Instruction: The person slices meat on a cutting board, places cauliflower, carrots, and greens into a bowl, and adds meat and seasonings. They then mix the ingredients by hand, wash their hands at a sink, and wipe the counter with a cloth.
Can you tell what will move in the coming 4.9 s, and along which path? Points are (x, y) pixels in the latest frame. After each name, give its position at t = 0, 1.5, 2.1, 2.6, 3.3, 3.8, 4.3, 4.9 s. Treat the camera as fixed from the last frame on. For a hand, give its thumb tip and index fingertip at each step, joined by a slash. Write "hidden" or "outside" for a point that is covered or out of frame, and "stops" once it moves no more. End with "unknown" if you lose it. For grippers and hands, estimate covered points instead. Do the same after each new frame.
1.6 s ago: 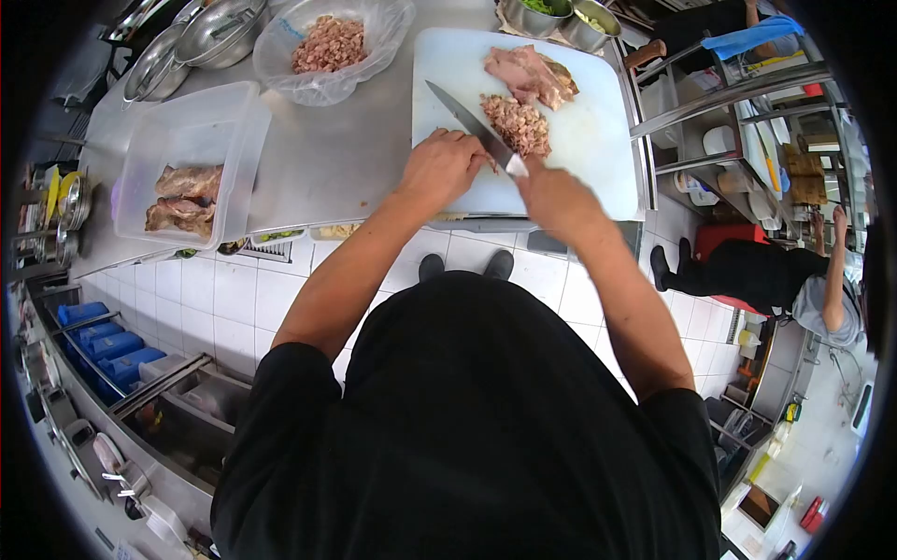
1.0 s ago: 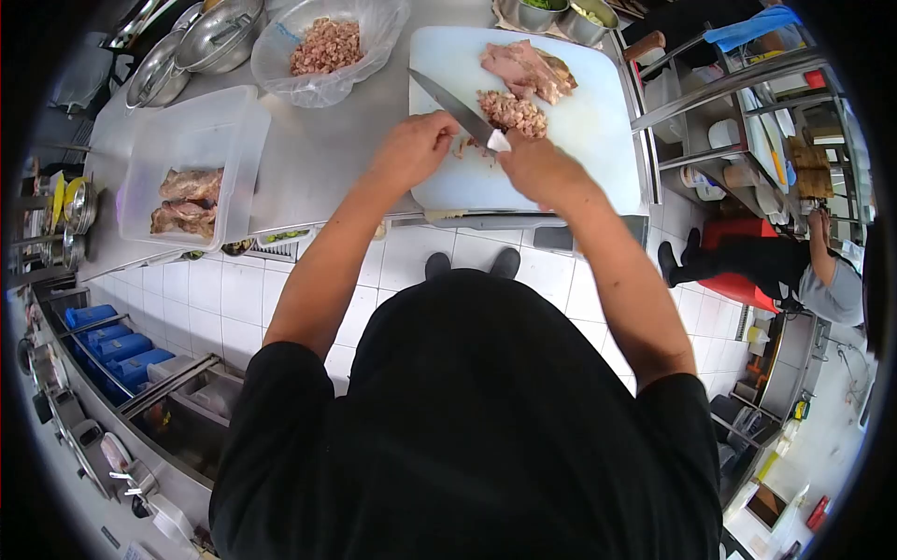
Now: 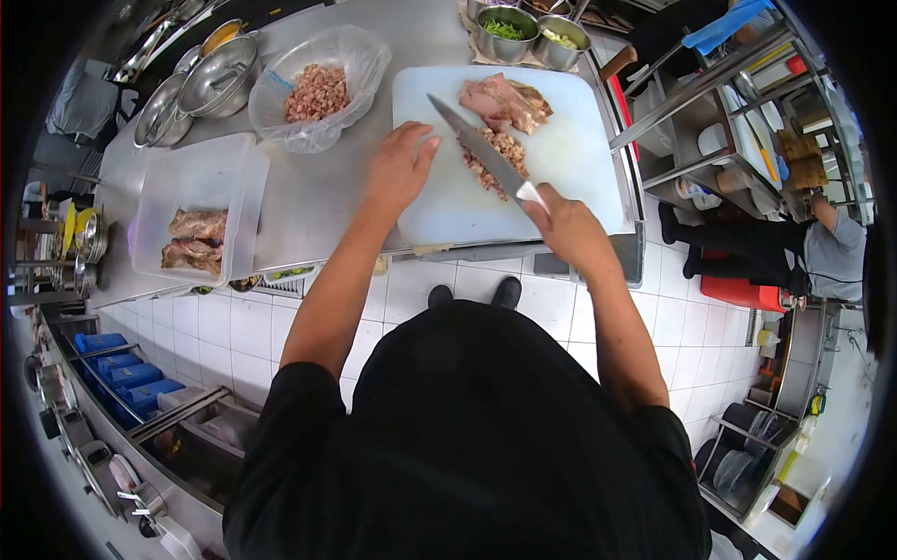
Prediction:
chef's knife with orange handle: (502, 171) (608, 221) (534, 236) (494, 157) (520, 163) (577, 206) (550, 231) (446, 170)
pile of diced meat: (495, 158) (528, 188) (506, 166) (457, 74) (327, 94) hidden hidden hidden
left hand: (436, 143)/(428, 133) (533, 207)/(515, 147) (496, 158)/(492, 152) (457, 67)/(453, 61) (333, 63)/(310, 52) (444, 145)/(433, 123) (449, 122)/(447, 113) (326, 78)/(345, 53)
right hand: (532, 204)/(544, 196) (633, 242)/(630, 251) (543, 244)/(546, 252) (500, 163)/(505, 174) (553, 196)/(557, 180) (607, 235)/(602, 217) (578, 260)/(569, 238) (473, 184)/(464, 163)

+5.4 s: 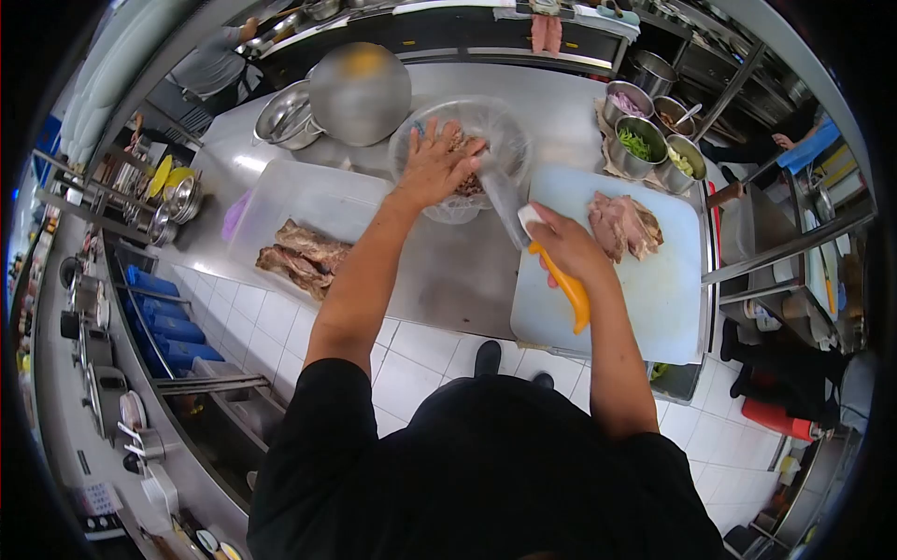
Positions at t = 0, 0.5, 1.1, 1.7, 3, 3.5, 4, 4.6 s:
chef's knife with orange handle: (513, 213) (631, 262) (680, 320) (697, 327) (683, 310) stops
stack of meat slices: (625, 225) (625, 225) (636, 235) (616, 269) (622, 266) stops
left hand: (476, 164)/(480, 143) (456, 152)/(454, 125) (640, 239)/(641, 203) (645, 248)/(646, 237) (629, 292)/(627, 244) (637, 292)/(646, 276) (635, 285)/(641, 256) (616, 272)/(619, 245)
right hand: (534, 229)/(532, 210) (638, 289)/(641, 284) (674, 354)/(679, 352) (702, 360)/(696, 358) (693, 343)/(697, 330) (693, 347)/(696, 334) (688, 336)/(693, 335) (698, 318)/(691, 325)

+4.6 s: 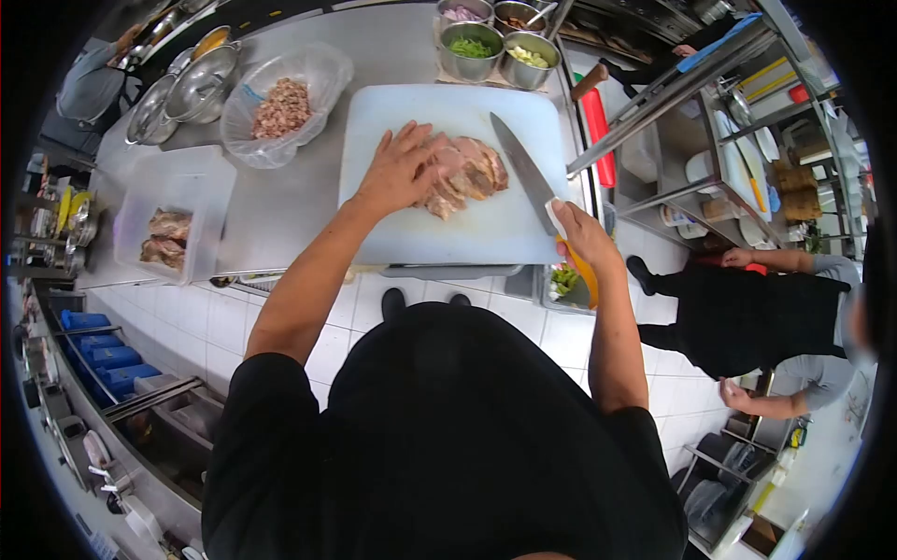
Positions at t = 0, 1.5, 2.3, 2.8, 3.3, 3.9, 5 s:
chef's knife with orange handle: (542, 200) (544, 196) (556, 206) (553, 206) (551, 200) (505, 149) (492, 145)
stack of meat slices: (458, 172) (436, 169) (436, 169) (436, 169) (436, 169) (460, 180) (455, 185)
left hand: (440, 170)/(441, 143) (547, 199)/(557, 185) (547, 200)/(557, 185) (549, 201)/(557, 186) (551, 200)/(558, 183) (469, 162)/(478, 151) (472, 167)/(481, 159)
right hand: (556, 203)/(559, 216) (559, 222)/(570, 210) (581, 214)/(579, 206) (565, 212)/(573, 213) (560, 216)/(572, 217) (523, 174)/(533, 166) (511, 167)/(523, 165)

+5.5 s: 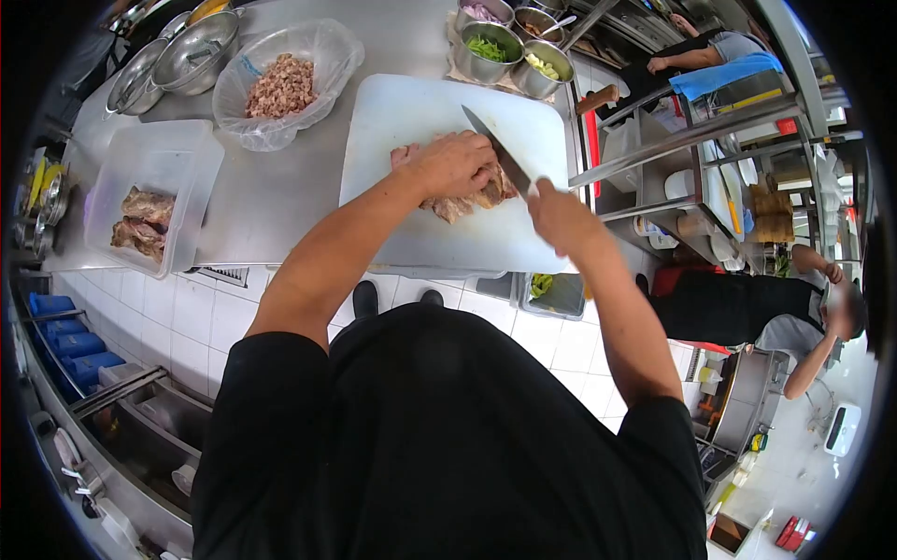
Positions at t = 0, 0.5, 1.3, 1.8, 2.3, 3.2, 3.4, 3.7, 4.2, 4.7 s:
chef's knife with orange handle: (516, 174) (502, 174) (500, 181) (492, 172) (487, 162) (481, 160) (490, 186) (483, 165) (470, 161) (464, 160)
left hand: (483, 176)/(488, 166) (474, 178)/(482, 173) (475, 177)/(478, 170) (477, 173)/(477, 167) (467, 180)/(473, 174) (463, 173)/(466, 167) (460, 173)/(462, 166) (462, 174)/(458, 168) (440, 168)/(450, 160) (440, 174)/(452, 168)
right hand: (529, 200)/(539, 199) (517, 209)/(528, 207) (513, 216)/(525, 213) (504, 205)/(517, 201) (502, 186)/(514, 182) (497, 181)/(508, 181) (505, 215)/(518, 211) (497, 185)/(511, 184) (484, 184)/(494, 179) (480, 191)/(494, 181)

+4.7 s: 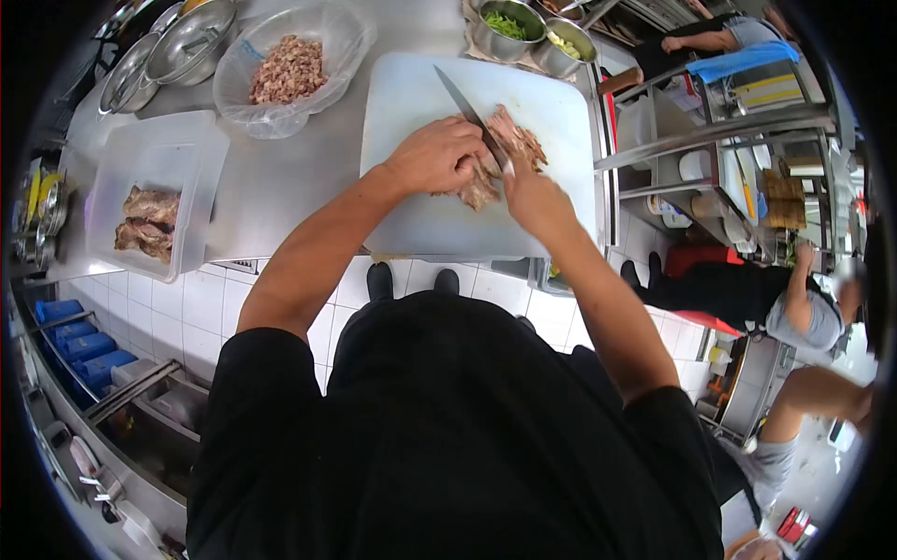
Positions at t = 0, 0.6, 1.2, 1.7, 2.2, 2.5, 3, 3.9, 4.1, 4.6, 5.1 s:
chef's knife with orange handle: (491, 143) (499, 155) (489, 150) (486, 137) (487, 142) (488, 153) (534, 149) (548, 145) (556, 152) (561, 179) (561, 179)
stack of meat slices: (472, 178) (474, 177) (472, 178) (471, 179) (471, 181) (464, 183) (456, 156) stops
left hand: (467, 158)/(478, 152) (466, 161)/(476, 155) (461, 159)/(466, 150) (456, 161)/(461, 153) (453, 168)/(460, 159) (456, 168)/(459, 162) (417, 121)/(420, 105) (320, 353)/(318, 337) (326, 366)/(324, 355) (329, 360)/(331, 354) (304, 295)/(309, 291)
right hand: (508, 176)/(521, 166) (519, 182)/(529, 181) (502, 183)/(514, 177) (496, 169)/(510, 162) (499, 175)/(511, 170) (490, 185)/(505, 182) (545, 185)/(567, 180) (541, 246)/(575, 199) (566, 270)/(608, 213) (684, 321)/(782, 252) unknown

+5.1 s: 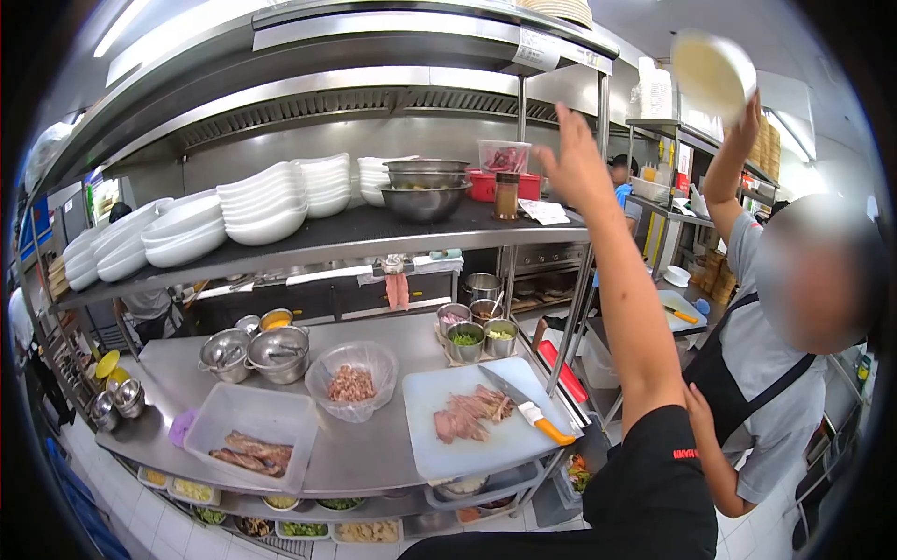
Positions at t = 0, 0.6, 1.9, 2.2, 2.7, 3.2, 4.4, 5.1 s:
steel mixing bowl: (104, 410) (104, 410) (104, 410) (104, 410) (104, 410) (104, 410) (115, 416) (129, 417)
left hand: (377, 534)/(379, 535) (376, 500)/(378, 502) outside outside (165, 529)/(160, 530) (89, 408)/(86, 406) (106, 403)/(108, 399) (119, 375)/(119, 369)
right hand: (540, 148)/(566, 106) (542, 145)/(573, 109) (292, 389)/(293, 386) (241, 412)/(242, 404) (192, 385)/(195, 378) (161, 412)/(170, 410) (107, 424)/(112, 412) (148, 471)/(156, 464)

